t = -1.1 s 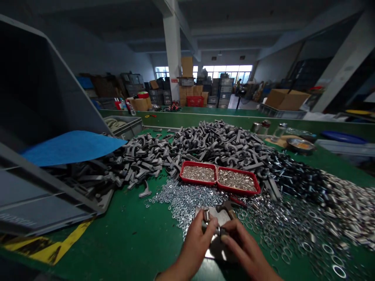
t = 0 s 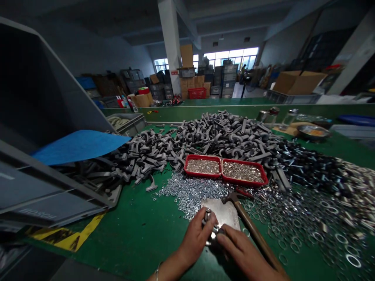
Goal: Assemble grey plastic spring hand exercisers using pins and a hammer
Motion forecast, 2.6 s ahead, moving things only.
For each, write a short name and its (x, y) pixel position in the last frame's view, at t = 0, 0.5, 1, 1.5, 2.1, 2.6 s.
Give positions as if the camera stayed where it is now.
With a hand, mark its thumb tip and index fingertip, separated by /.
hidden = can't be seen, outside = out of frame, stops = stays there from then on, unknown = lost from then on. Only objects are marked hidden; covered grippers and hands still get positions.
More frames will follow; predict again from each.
wooden-handled hammer: (247, 222) (247, 222) (247, 222) (247, 222) (243, 213) (249, 215)
grey plastic handle with spring: (211, 232) (217, 239) (217, 223) (212, 219) stops
black knob screw: (219, 237) (222, 244) hidden hidden (219, 230) (218, 230)
left hand: (212, 218)/(215, 222) (219, 227)/(222, 230) (222, 220)/(223, 222) (235, 242)/(238, 241) (220, 221)/(220, 226) (216, 212)/(215, 216)
right hand: (219, 235)/(219, 249) (223, 231)/(221, 252) (254, 239)/(253, 243) (274, 224)/(271, 228) (239, 230)/(241, 231) (251, 224)/(251, 224)

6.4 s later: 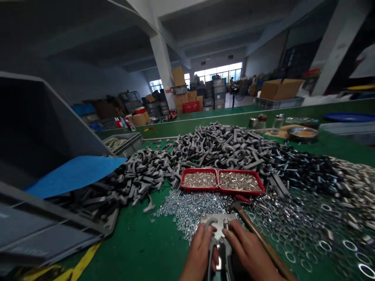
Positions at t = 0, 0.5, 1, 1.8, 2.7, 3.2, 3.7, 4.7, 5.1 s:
wooden-handled hammer: (253, 229) (253, 229) (253, 229) (253, 229) (253, 229) (253, 229) (234, 216) (259, 239) (264, 245)
grey plastic handle with spring: (228, 249) (232, 262) (231, 279) (209, 241) (212, 239) (214, 239) (220, 245) (212, 251) (208, 235)
grey hooked plastic handle: (210, 243) (223, 258) (225, 265) (220, 249) (220, 249) (220, 249) (220, 249) (220, 242) (218, 240)
left hand: (211, 228)/(215, 230) (216, 239)/(221, 243) (222, 266)/(220, 261) unknown
right hand: (227, 232)/(226, 236) (228, 248)/(226, 253) (223, 270)/(216, 259) (235, 181)/(234, 183) (232, 226)/(235, 235) (232, 230)/(231, 234) (246, 225)/(250, 226) (256, 228)/(257, 234) (242, 204)/(242, 204)

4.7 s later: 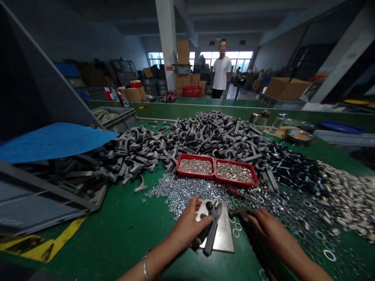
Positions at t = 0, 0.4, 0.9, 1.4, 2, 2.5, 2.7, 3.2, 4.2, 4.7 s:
grey plastic handle with spring: (203, 232) (200, 218) (200, 223) (200, 223) (201, 227) (201, 228) stops
red-handled awl: (234, 192) (234, 189) (219, 198) (213, 204) (222, 198) hidden hidden hidden (232, 191) (232, 191)
left hand: (207, 218)/(202, 198) (202, 223)/(206, 209) (202, 227)/(200, 214) (202, 227)/(200, 214) (203, 234)/(202, 218) (190, 163)/(195, 165) (187, 164)/(192, 166) (200, 199)/(201, 203) (197, 186)/(199, 186) (193, 168)/(191, 163)
right hand: (247, 216)/(246, 220) (237, 193)/(236, 193) (214, 198)/(214, 203) (206, 206)/(208, 208) (219, 199)/(221, 204) (217, 174)/(217, 176) (202, 170)/(204, 168) (199, 169)/(200, 166) (214, 217)/(215, 222) (208, 219)/(207, 221)

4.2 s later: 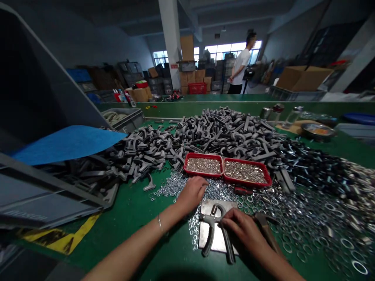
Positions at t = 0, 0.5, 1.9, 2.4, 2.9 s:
wooden-handled hammer: (269, 237) (269, 237) (241, 226) (246, 224) (252, 222)
left hand: (205, 187)/(207, 186) (200, 167)/(198, 163) (202, 202)/(203, 203) (214, 200)/(216, 205) (214, 207)/(216, 202)
right hand: (224, 219)/(226, 224) (218, 221)/(217, 222) (244, 230)/(244, 246) unknown

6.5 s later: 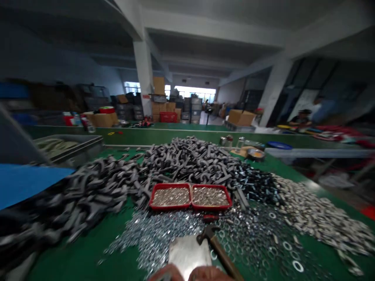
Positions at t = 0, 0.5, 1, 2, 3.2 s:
grey plastic handle: hidden hidden (182, 252) hidden (188, 258)
steel coil spring: hidden hidden (198, 258) (191, 259) (182, 252)

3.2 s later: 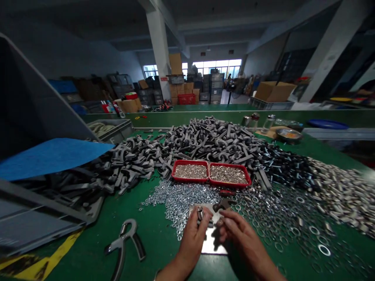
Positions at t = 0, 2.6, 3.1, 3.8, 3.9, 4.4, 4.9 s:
grey plastic handle: (205, 219) (200, 204) (200, 212) (198, 221) (200, 222) (201, 227) (195, 230)
steel coil spring: (200, 214) (193, 191) (193, 197) (194, 202) (195, 204) (196, 212) (193, 220)
black knob screw: hidden (227, 196) (214, 205) (211, 216) (211, 218) (208, 231) (203, 237)
left hand: (207, 213)/(211, 216) (200, 190)/(200, 197) (200, 195)/(203, 202) (200, 201)/(204, 209) (201, 203)/(204, 210) (201, 215)/(204, 221) (198, 222)/(200, 228)
right hand: (230, 219)/(223, 216) (226, 193)/(224, 191) (216, 202)/(217, 199) (215, 224)/(210, 216) (213, 224)/(210, 221) (209, 225)/(207, 249) (204, 232)/(201, 260)

